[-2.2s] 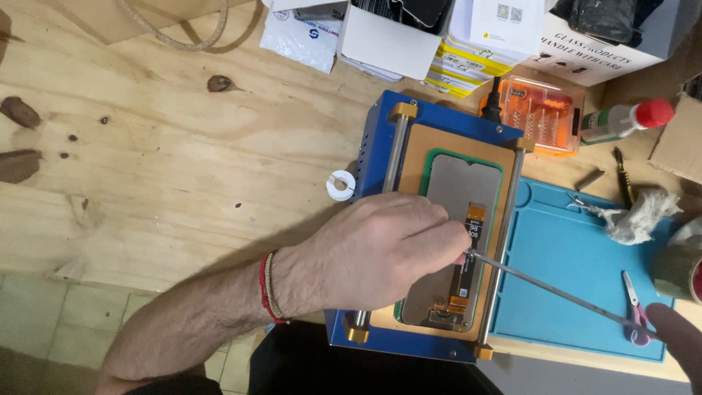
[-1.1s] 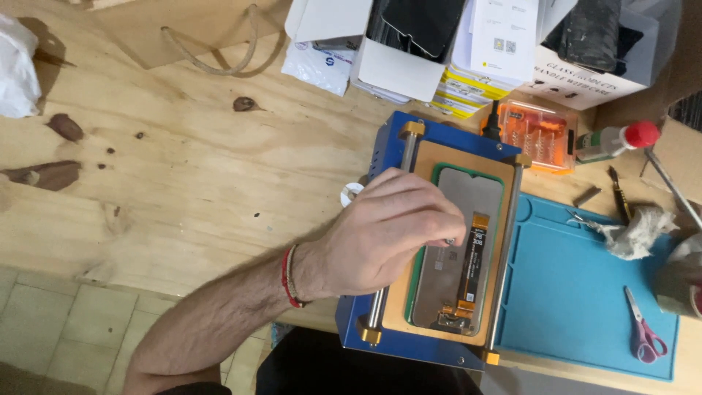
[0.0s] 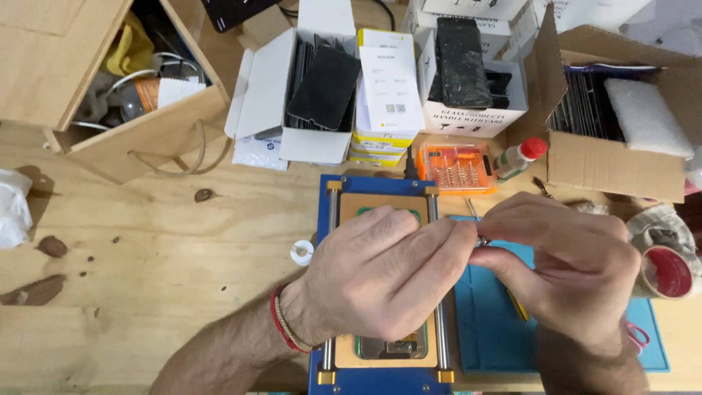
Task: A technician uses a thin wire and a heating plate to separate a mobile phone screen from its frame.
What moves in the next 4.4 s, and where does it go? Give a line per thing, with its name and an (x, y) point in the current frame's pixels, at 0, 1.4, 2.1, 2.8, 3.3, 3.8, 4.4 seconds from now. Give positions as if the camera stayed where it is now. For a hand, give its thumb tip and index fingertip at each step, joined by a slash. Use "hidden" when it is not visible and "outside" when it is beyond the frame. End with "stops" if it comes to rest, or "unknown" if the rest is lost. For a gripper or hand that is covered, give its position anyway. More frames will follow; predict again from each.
yellow-handled long screwdriver: (513, 298) (513, 298) (501, 273) (550, 294) (559, 289) (545, 288) (545, 287)
small metal wire-end grip: (482, 240) (474, 232) (415, 293) (369, 255) (375, 255) stops
left hand: (459, 247)/(466, 230) (461, 224)/(457, 214) (410, 286)/(412, 281) (357, 257)/(367, 261) (369, 256)/(374, 251) stops
right hand: (463, 261)/(476, 231) (474, 229)/(480, 230) (511, 302)/(530, 299) (592, 313)/(549, 290) (627, 324)/(598, 294) (599, 318)/(572, 290) (607, 308)/(580, 288)

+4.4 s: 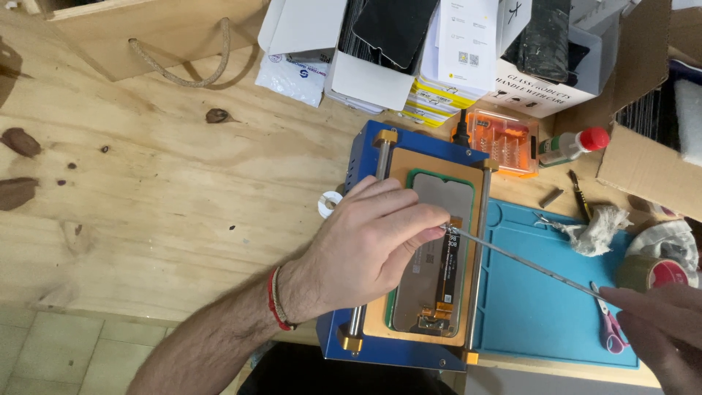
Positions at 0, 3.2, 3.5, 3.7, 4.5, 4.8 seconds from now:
yellow-handled long screwdriver: (570, 283) hidden hidden (601, 264) (588, 271) (588, 271)
small metal wire-end grip: (445, 227) hidden hidden hidden (601, 370) hidden
left hand: (438, 226)/(444, 222) (416, 210)/(402, 240) (402, 187)/(421, 192) (441, 239)/(472, 237) (554, 333)/(577, 358) (335, 202)/(325, 157)

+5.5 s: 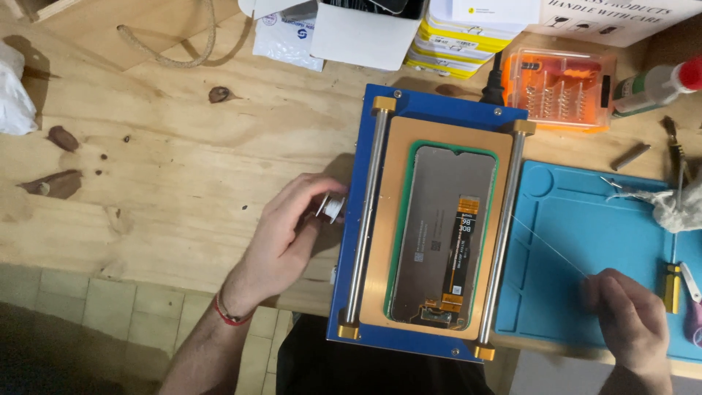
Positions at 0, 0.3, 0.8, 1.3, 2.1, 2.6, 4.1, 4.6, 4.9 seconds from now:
small white spool of thin wire: (331, 206) (323, 211) (302, 231) (294, 221) (259, 278) (236, 294) (313, 232) (316, 240) (294, 273)
left hand: (310, 219)/(341, 187) (345, 228)/(338, 191) (330, 233)/(330, 239) (328, 212)/(311, 236) (287, 263)/(281, 285) (261, 277)/(260, 300) (333, 217)/(335, 224) (336, 230)/(331, 249) (313, 264)/(313, 279)
right hand: (607, 280)/(590, 308) (605, 280)/(596, 312) (607, 277)/(595, 309) (622, 287)/(603, 310) (572, 271)/(558, 294) (523, 268)/(514, 288) (480, 363)/(476, 377) (531, 351)/(528, 386) (542, 318)/(534, 348)

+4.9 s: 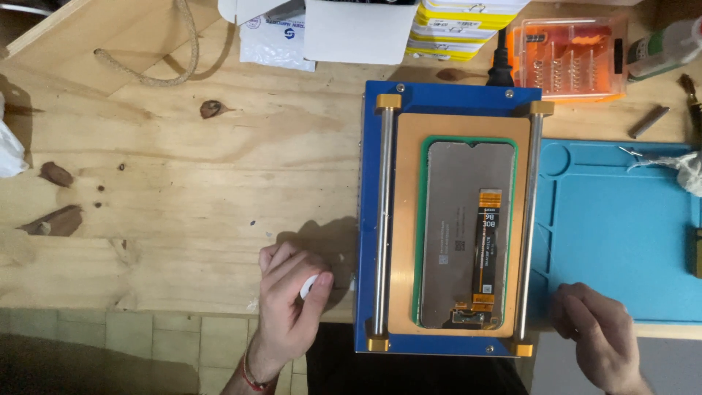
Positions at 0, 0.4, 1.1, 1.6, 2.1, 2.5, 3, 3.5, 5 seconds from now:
small white spool of thin wire: (309, 286) (285, 322) (256, 343) (243, 357) (257, 362) (260, 372) (279, 361) (259, 382) (286, 350)
left hand: (327, 275)/(329, 289) (301, 305)/(308, 323) (272, 335)/(277, 342) (255, 344)/(276, 340) (279, 359)/(288, 354) (278, 368)/(294, 350) (295, 363)/(307, 362) (280, 377)/(298, 370) (296, 352)/(306, 347)
right hand: (569, 297)/(563, 328) (557, 261)/(550, 289) (548, 208)/(540, 224) (550, 219)/(536, 231) (549, 215)/(546, 244) (547, 212)/(542, 237) (551, 210)/(547, 241) (556, 204)/(550, 229) (543, 233)/(536, 257)

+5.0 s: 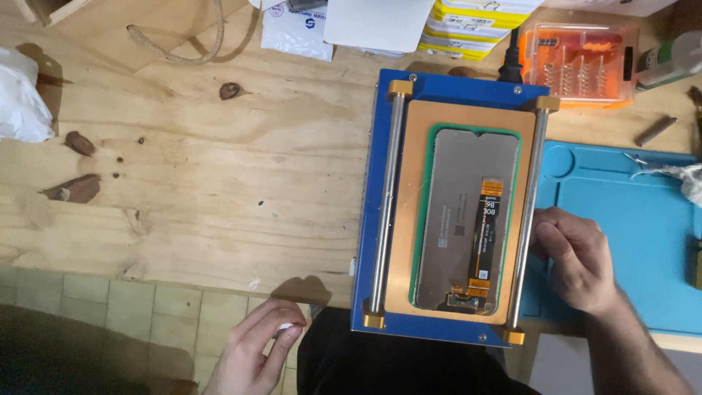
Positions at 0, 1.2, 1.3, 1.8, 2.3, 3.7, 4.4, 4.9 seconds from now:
small white spool of thin wire: (286, 327) (296, 274) (300, 266) (343, 222) (336, 225) (259, 330) (287, 304) (308, 259)
left hand: (296, 329)/(306, 326) (314, 266)/(315, 282) (319, 255)/(320, 273) (369, 216)/(361, 229) (359, 221)/(355, 239) (276, 326)/(279, 340) (301, 301)/(307, 315) (321, 255)/(328, 265)
right hand: (545, 231)/(537, 256) (547, 312)/(549, 339) (542, 322)/(543, 351) (507, 344)/(492, 357) (548, 336)/(546, 364) (546, 235)/(542, 264) (535, 303)/(532, 329) (510, 340)/(515, 363)

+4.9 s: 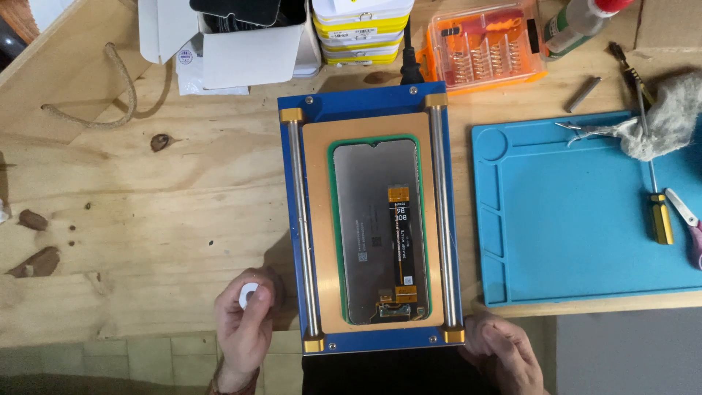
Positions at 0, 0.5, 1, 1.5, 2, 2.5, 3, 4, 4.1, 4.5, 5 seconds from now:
small white spool of thin wire: (249, 294) (261, 257) (266, 265) (262, 304) (250, 346) (237, 372) (254, 358) (253, 307) (258, 296) (258, 270) (267, 279)
left hand: (261, 287)/(272, 295) (284, 250)/(287, 265) (287, 256)/(292, 273) (279, 294)/(284, 313) (269, 336)/(274, 355) (256, 360)/(263, 370) (270, 347)/(278, 362) (270, 297)/(277, 307) (276, 288)/(284, 299) (279, 259)/(287, 270) (285, 271)/(292, 285)
right hand: (481, 332)/(490, 354) (495, 345)/(498, 375) (512, 326)/(523, 354) (527, 296)/(538, 327) (488, 252)/(502, 280) (480, 219)/(492, 249) (474, 238)/(477, 267) (483, 322)/(488, 349) (481, 322)/(489, 349) (487, 342)/(475, 343) (504, 317)/(513, 345)

